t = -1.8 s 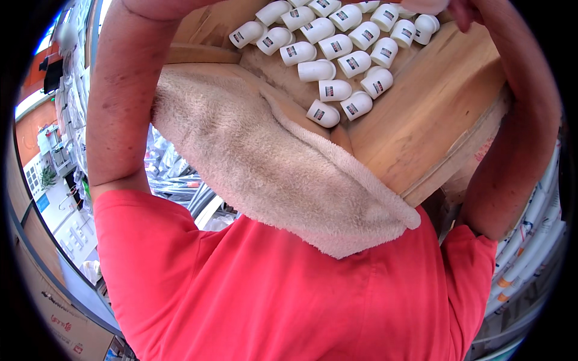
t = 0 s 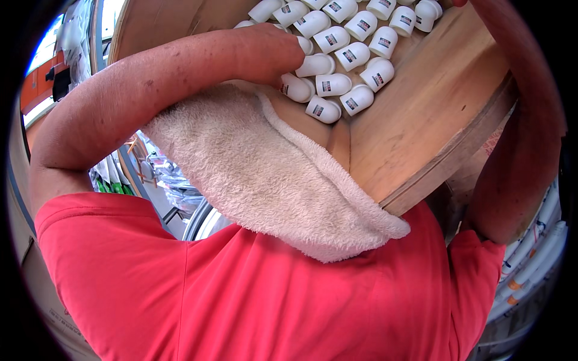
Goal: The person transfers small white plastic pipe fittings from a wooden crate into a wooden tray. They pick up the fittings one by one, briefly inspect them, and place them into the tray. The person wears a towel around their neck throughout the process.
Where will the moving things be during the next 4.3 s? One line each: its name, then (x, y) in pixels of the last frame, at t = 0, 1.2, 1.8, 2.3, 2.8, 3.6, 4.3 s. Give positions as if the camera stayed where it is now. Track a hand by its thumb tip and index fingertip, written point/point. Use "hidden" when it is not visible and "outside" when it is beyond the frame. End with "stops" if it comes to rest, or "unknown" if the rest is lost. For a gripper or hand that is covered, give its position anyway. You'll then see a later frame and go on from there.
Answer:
white plastic elbow fitting: hidden hidden hidden hidden (540, 209) outside outside
left hand: (275, 88)/(272, 71) (282, 30)/(266, 36) (279, 7)/(280, 5) (293, 0)/outside outside outside outside

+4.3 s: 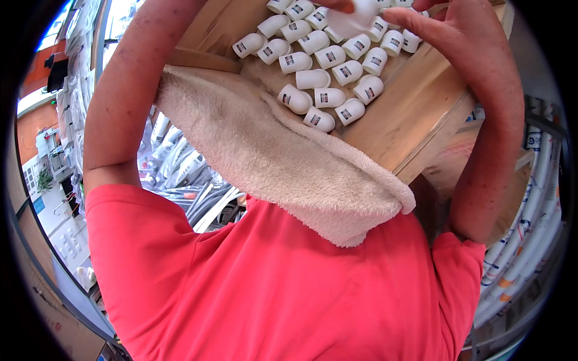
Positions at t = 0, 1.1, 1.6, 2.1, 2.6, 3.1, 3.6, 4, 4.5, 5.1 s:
white plastic elbow fitting: (353, 17) (264, 79) (262, 78) (267, 84) stops
white plastic elbow fitting: hidden hidden hidden hidden hidden hidden hidden hidden (526, 197) (518, 73)
left hand: (343, 12)/outside (245, 74)/(254, 67) (233, 75)/(233, 73) (239, 78)/(242, 81) (253, 51)/(241, 53) (275, 22)/(262, 24) (272, 19)/(264, 20) (278, 16)/(270, 17) outside outside
right hand: (379, 6)/outside (385, 6)/outside (384, 12)/outside (392, 10)/outside unknown

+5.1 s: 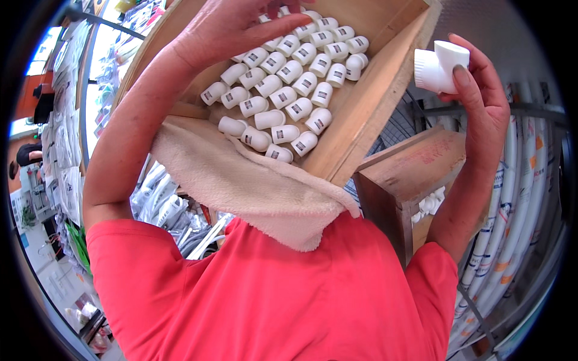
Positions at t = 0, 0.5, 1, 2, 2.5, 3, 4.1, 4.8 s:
white plastic elbow fitting: (441, 68) (307, 22) (287, 53) (212, 110) (216, 113) stops
left hand: (305, 25)/(306, 4) (319, 43)/outside (292, 55)/(299, 25) (203, 112)/(211, 94) (205, 112)/(204, 105) (245, 78)/(237, 75) (296, 15)/(284, 17) outside
right hand: (460, 66)/(456, 43) (322, 30)/outside (310, 37)/outside (310, 35)/(313, 15) (318, 31)/(318, 15) (319, 20)/(316, 9) (337, 5)/outside (333, 5)/outside

